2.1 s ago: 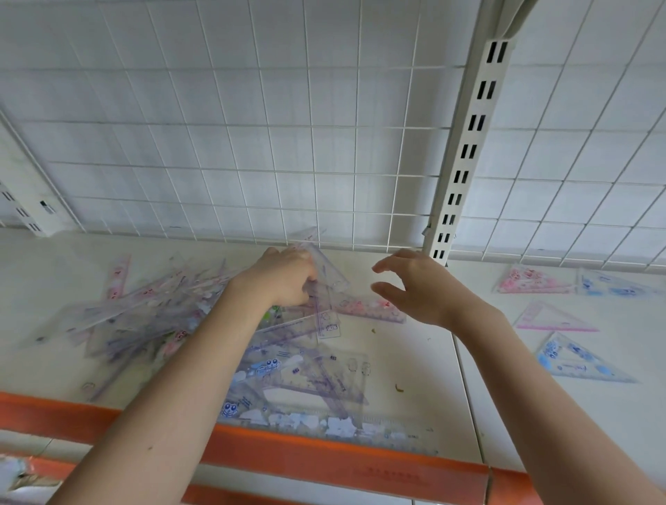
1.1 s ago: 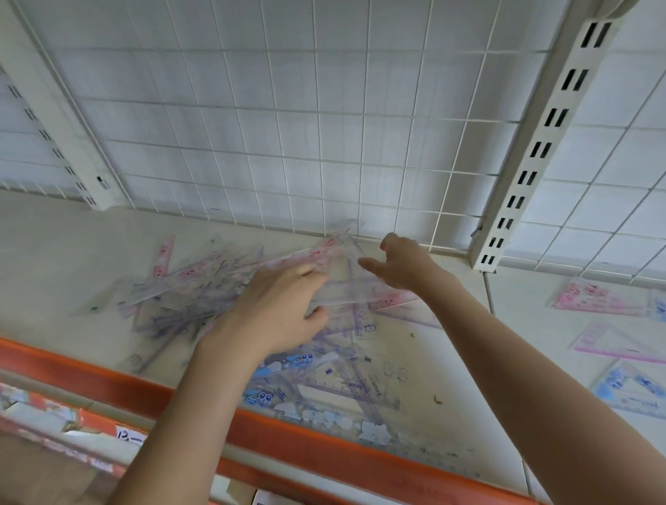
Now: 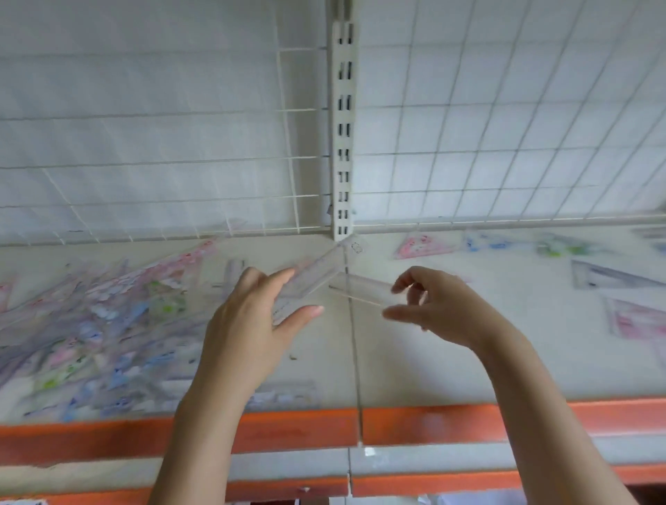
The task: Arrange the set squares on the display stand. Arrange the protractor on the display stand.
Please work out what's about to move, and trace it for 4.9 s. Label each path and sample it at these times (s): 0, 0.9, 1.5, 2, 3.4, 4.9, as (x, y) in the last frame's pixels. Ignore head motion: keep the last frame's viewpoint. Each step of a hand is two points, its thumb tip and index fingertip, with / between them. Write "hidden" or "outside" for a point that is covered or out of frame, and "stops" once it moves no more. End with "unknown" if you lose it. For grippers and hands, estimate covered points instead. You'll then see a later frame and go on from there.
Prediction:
clear straight ruler: (312, 276) (626, 305) (595, 277) (662, 251) outside hidden
clear straight ruler: (364, 289) outside (656, 292) outside hidden hidden
left hand: (326, 305)/(297, 263) (610, 333)/(605, 291) (577, 302)/(569, 272) (634, 270)/(634, 242) outside (371, 320)/(353, 295)
right hand: (385, 308)/(392, 294) outside outside outside outside (452, 321)/(437, 300)

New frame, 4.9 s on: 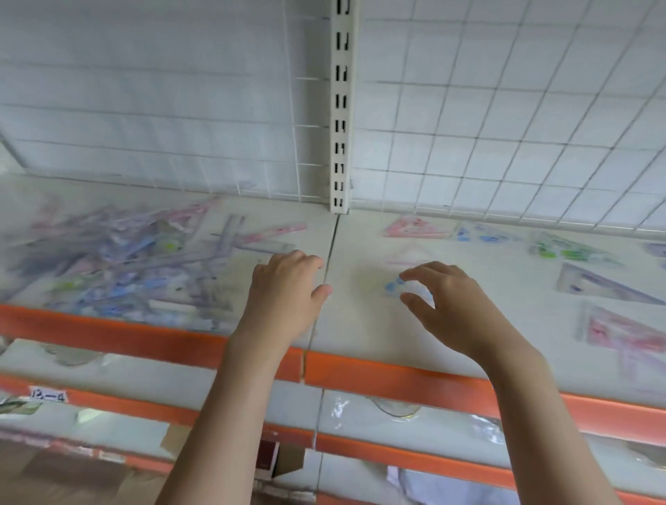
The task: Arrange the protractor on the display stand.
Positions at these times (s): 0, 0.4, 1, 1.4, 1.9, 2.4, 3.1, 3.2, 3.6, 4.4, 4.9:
pink cartoon ruler: (273, 232) (273, 232) (294, 226) (297, 204) (181, 167) (131, 218) (137, 230) (143, 228) (160, 218) (361, 235) (500, 251)
clear straight ruler: (229, 235) hidden hidden hidden hidden hidden hidden hidden (199, 225) (419, 218) (640, 320)
left hand: (330, 279)/(321, 256) (251, 245)/(253, 245) (260, 236)/(274, 218) (272, 203)/(280, 209) (166, 181)/(172, 171) (119, 227)/(125, 196) (120, 232)/(108, 201) (123, 239)/(105, 207) (153, 247)/(137, 219) (358, 256)/(347, 227) (523, 276)/(502, 247)
right hand: (404, 292)/(397, 273) (354, 297)/(353, 278) (350, 277)/(349, 260) (336, 254)/(334, 237) (254, 234)/(245, 227) (214, 245)/(189, 233) (213, 258)/(201, 241) (209, 252)/(203, 243) (217, 220)/(212, 220) (429, 232)/(415, 204) (613, 278)/(608, 271)

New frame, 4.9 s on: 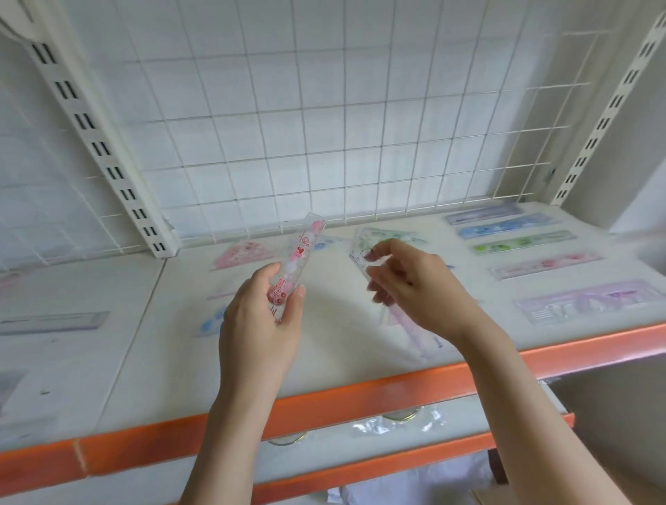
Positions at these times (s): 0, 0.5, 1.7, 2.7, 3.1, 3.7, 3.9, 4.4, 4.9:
pink cartoon ruler: (296, 262) (362, 267) (334, 238) (430, 212) (434, 212) (433, 223) (432, 221) (457, 255) (506, 266)
clear straight ruler: (390, 299) (441, 294) (371, 265) (479, 216) (483, 194) (474, 215) (475, 214) (503, 210) (503, 210)
left hand: (300, 285)/(282, 261) (370, 284)/(347, 262) (336, 257)/(322, 234) (426, 228)/(412, 207) (433, 225)/(414, 212) (425, 239)/(417, 217) (421, 241)/(416, 225) (448, 218)/(448, 213) (454, 214)/(456, 207)
right hand: (373, 266)/(366, 261) (440, 256)/(436, 215) (406, 258)/(394, 240) (482, 232)/(484, 205) (486, 208)/(482, 189) (478, 218)/(465, 203) (482, 215)/(469, 202) (492, 214)/(477, 204) (533, 218)/(515, 207)

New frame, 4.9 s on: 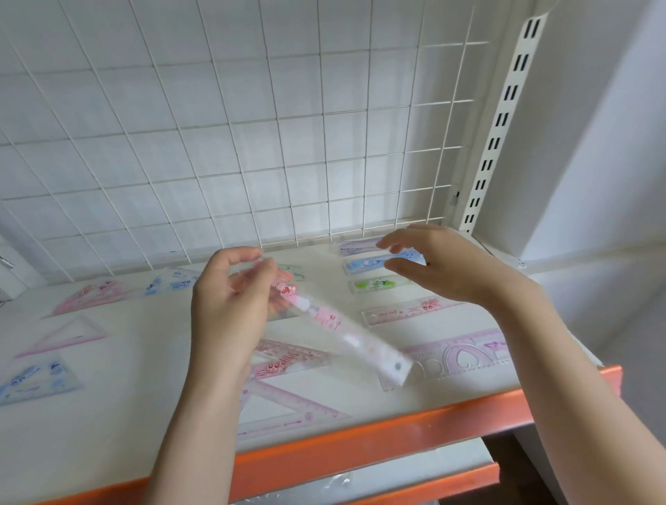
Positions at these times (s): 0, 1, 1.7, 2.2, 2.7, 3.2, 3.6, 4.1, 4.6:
pink cartoon ruler: (331, 321) (433, 284) (413, 280) (357, 268) (358, 271) (356, 250) (372, 251) (429, 277) (447, 301)
pale pink cartoon ruler: (411, 309) (411, 309) (411, 309) (408, 315) (412, 318) (470, 242) (449, 277) (426, 308) (444, 309)
left hand: (270, 258)/(265, 251) (378, 274)/(389, 266) (350, 277)/(361, 266) (304, 274)/(311, 261) (303, 276)/(313, 266) (302, 269)/(313, 256) (313, 270)/(327, 261) (369, 279)/(384, 278) (393, 296)/(401, 277)
right hand: (385, 257)/(374, 242) (491, 269)/(467, 264) (450, 286)/(447, 258) (418, 311)/(412, 295) (421, 320)/(422, 301) (465, 232)/(461, 221) (458, 269)/(502, 209) (458, 286)/(499, 273) (496, 300)/(506, 274)

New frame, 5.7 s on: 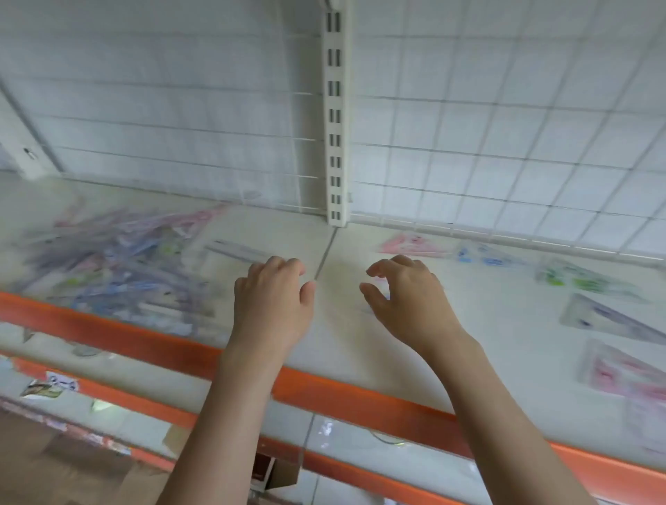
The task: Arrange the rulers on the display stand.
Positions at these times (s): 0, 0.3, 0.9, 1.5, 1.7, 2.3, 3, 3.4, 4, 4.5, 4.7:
clear straight ruler: (239, 253) (239, 253) (235, 250) (218, 251) (221, 245) (304, 250) (635, 271) outside outside outside outside
clear straight ruler: hidden hidden hidden (158, 281) (163, 281) (218, 238) (563, 268) outside outside outside outside
left hand: (309, 274)/(300, 263) (207, 273)/(205, 261) (165, 279)/(169, 272) (144, 282)/(179, 263) (152, 279)/(175, 269) (215, 241)/(217, 256) (518, 295)/(505, 265) outside/(660, 290) outside outside outside
right hand: (363, 279)/(366, 265) (269, 274)/(281, 259) (250, 262)/(271, 258) (233, 259)/(257, 259) (234, 256)/(258, 250) (323, 278)/(336, 261) (642, 307)/(656, 294) outside outside outside outside

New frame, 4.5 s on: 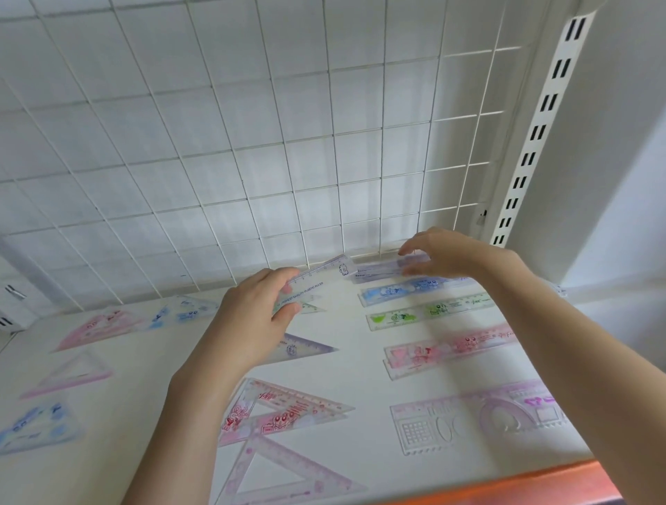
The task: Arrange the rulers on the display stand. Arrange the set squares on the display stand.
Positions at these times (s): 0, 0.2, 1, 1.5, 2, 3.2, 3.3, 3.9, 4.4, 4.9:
clear straight ruler: (314, 279) (321, 275) (410, 257) (419, 263) (386, 274) hidden hidden hidden hidden hidden
left hand: (297, 297)/(301, 264) (304, 293)/(308, 261) (391, 268)/(391, 247) (404, 271)/(402, 251) (260, 317)/(258, 294) outside outside outside outside outside
right hand: (400, 268)/(397, 251) (402, 270)/(397, 254) (461, 263)/(449, 253) (460, 279)/(447, 265) (326, 313)/(329, 285) outside outside outside outside outside

